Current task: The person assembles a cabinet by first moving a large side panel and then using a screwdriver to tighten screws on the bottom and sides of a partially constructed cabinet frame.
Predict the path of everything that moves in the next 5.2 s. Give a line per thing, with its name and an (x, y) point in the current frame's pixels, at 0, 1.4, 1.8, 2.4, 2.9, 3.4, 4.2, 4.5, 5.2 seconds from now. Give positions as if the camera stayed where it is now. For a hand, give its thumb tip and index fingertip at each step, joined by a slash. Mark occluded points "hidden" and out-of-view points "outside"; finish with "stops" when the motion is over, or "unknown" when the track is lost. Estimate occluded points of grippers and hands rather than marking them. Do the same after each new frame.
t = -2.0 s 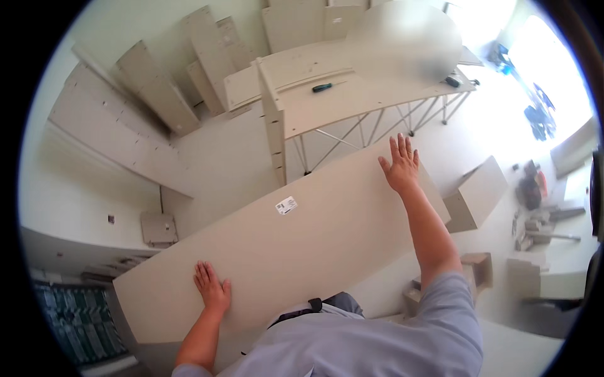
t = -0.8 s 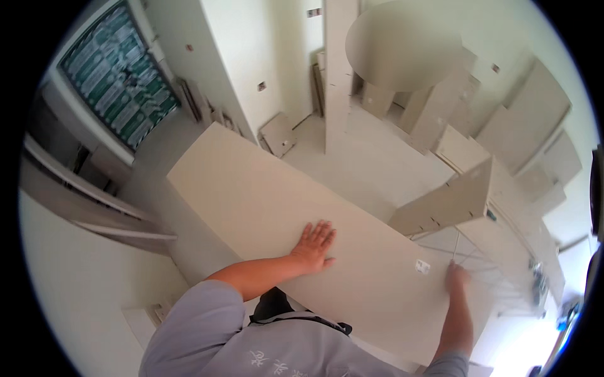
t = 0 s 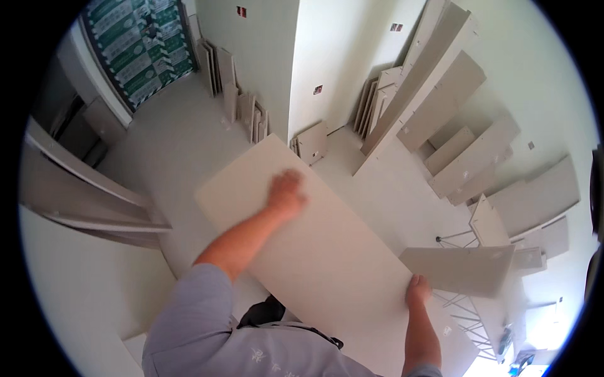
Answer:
large beige cabinet panel with white label: (363, 292) (375, 294) (380, 296) (381, 298) (382, 308) (426, 338) (443, 357) stops
left hand: (304, 198)/(298, 175) (271, 134)/(260, 137) (272, 139)/(260, 130) (271, 136)/(256, 134) (235, 147)/(225, 144) (284, 237)/(277, 220) (395, 334)/(415, 321) (402, 331)/(417, 317) (442, 375)/(453, 363)
right hand: (415, 276)/(416, 281) (413, 279)/(413, 285) (410, 280)/(412, 282) (408, 271)/(406, 280) (397, 278)/(410, 273) (384, 370)/(401, 363) outside outside outside

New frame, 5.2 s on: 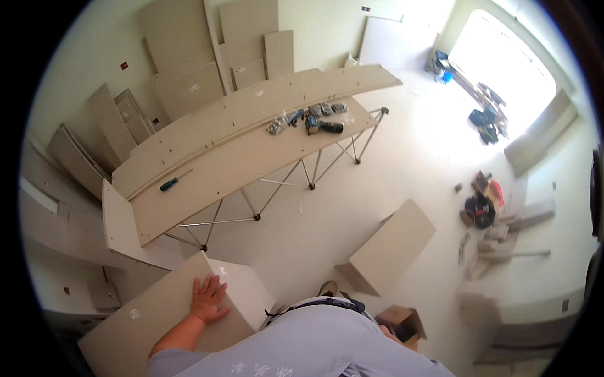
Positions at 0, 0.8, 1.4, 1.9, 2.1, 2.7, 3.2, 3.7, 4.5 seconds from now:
blue and black cordless drill: (321, 126) (321, 126) (313, 127) (329, 123) (333, 120) (334, 119) (334, 114) stops
blue utility knife: (296, 117) (296, 117) (296, 117) (296, 117) (296, 117) (301, 117) (263, 127) stops
left hand: (228, 310)/(223, 285) (218, 288)/(210, 281) (241, 262)/(224, 257) (291, 181)/(284, 179) (294, 156)/(290, 153) (298, 125)/(296, 121) (267, 137)/(258, 134) (290, 177)/(284, 174) (303, 181)/(301, 180)
right hand: (367, 327)/(368, 327) (332, 199)/(333, 197) (323, 141)/(319, 129) (340, 134)/(332, 123) (343, 129)/(335, 119) (349, 127)/(343, 120) (320, 130)/(312, 123) (292, 137)/(292, 130) (284, 135)/(281, 127)

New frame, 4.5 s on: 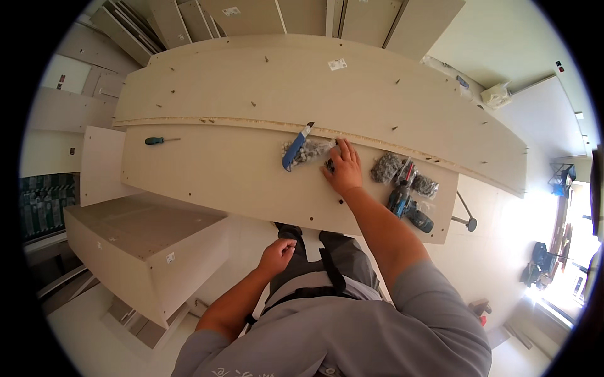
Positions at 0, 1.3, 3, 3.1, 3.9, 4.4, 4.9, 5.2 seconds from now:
green-handled screwdriver: (160, 140) (160, 140) (160, 140) (160, 140) (160, 140) (153, 153) (123, 250) (148, 287)
handful of small black cam lock fasteners: (330, 165) (334, 172) (231, 267) (223, 269) (197, 318) (159, 308) (124, 288) (139, 308)
left hand: (293, 249)/(294, 242) (305, 257)/(305, 251) (226, 249)/(233, 257) (219, 251)/(227, 261) (192, 314)/(203, 312) (159, 307)/(163, 302) (126, 283)/(130, 279) (141, 294)/(145, 291)
right hand: (326, 167)/(332, 150) (323, 180)/(324, 160) (313, 219)/(312, 215) (304, 217)/(304, 213) (172, 156)/(166, 149) (149, 147)/(148, 141) (132, 230)/(139, 233) (157, 272)/(162, 270)

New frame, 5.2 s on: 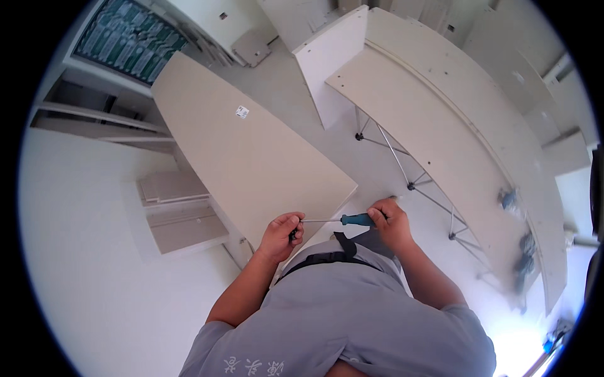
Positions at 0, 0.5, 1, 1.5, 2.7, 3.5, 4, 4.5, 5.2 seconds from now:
green-handled screwdriver: (349, 220) (359, 258) (371, 257) (362, 221) (355, 220) (396, 283) (397, 285) (354, 285) (320, 268)
handful of small black cam lock fasteners: (293, 235) (305, 246) (320, 251) (276, 227) (283, 230) (349, 271) (341, 272) (310, 271) (258, 236)
left hand: (295, 217)/(302, 217) (314, 233)/(318, 232) (329, 237)/(334, 229) (281, 206)/(284, 217) (288, 214)/(292, 217) (353, 254)/(353, 256) (349, 256)/(353, 251) (319, 258)/(326, 252) (266, 224)/(268, 227)
right hand: (371, 210)/(372, 211) (372, 262)/(375, 259) (364, 266)/(371, 252) (359, 233)/(363, 218) (351, 236)/(353, 227) (401, 292)/(398, 279) (395, 288)/(396, 278) (356, 292)/(360, 280) (322, 275)/(324, 265)

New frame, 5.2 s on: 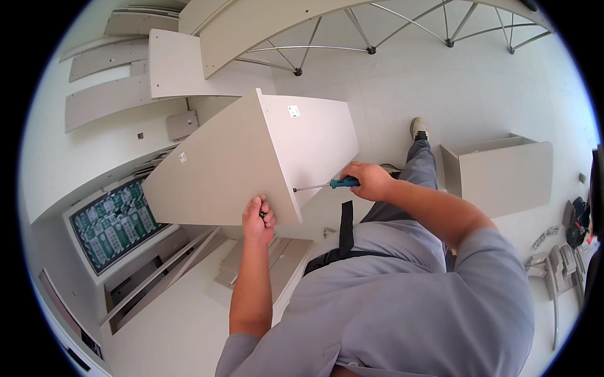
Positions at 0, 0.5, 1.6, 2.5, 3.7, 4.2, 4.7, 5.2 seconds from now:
green-handled screwdriver: (337, 184) (329, 193) (339, 185) (306, 130) (242, 67) (272, 74) (276, 87) (285, 86)
handful of small black cam lock fasteners: (262, 214) (267, 210) (273, 205) (278, 191) hidden (260, 162) stops
left hand: (256, 198)/(262, 200) (262, 193)/(268, 195) (267, 190)/(272, 192) (263, 175)/(267, 170) (225, 120)/(229, 117) (247, 161)/(257, 161) stops
right hand: (355, 188)/(345, 178) (342, 200)/(339, 194) (354, 202)/(349, 189) (331, 132)/(316, 122) (255, 54)/(236, 55) (281, 59)/(269, 65) (282, 73)/(279, 79) (291, 70)/(292, 72)

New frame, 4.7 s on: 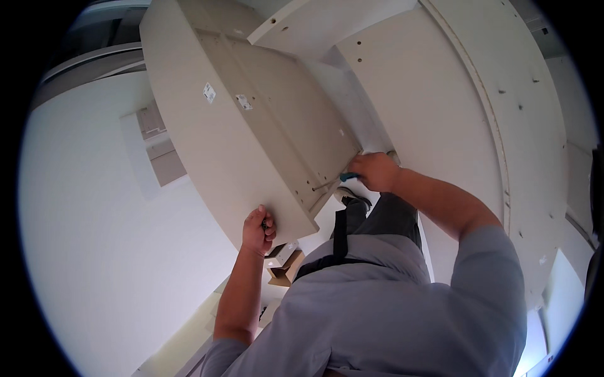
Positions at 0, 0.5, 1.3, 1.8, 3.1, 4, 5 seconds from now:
green-handled screwdriver: (344, 177) (348, 179) (331, 209) (312, 222) (345, 187) (340, 192) (359, 181)
left hand: (260, 204)/(265, 215) (261, 205)/(267, 216) (262, 210)/(273, 208) (269, 218)/(280, 216) (254, 212)/(266, 220) (260, 208)/(269, 217) (257, 216)/(271, 218)
right hand: (360, 181)/(354, 176) (366, 189)/(366, 180) (346, 221)/(347, 207) (334, 223)/(329, 215) (359, 194)/(354, 180) (350, 192)/(354, 189) (371, 203)/(374, 187)

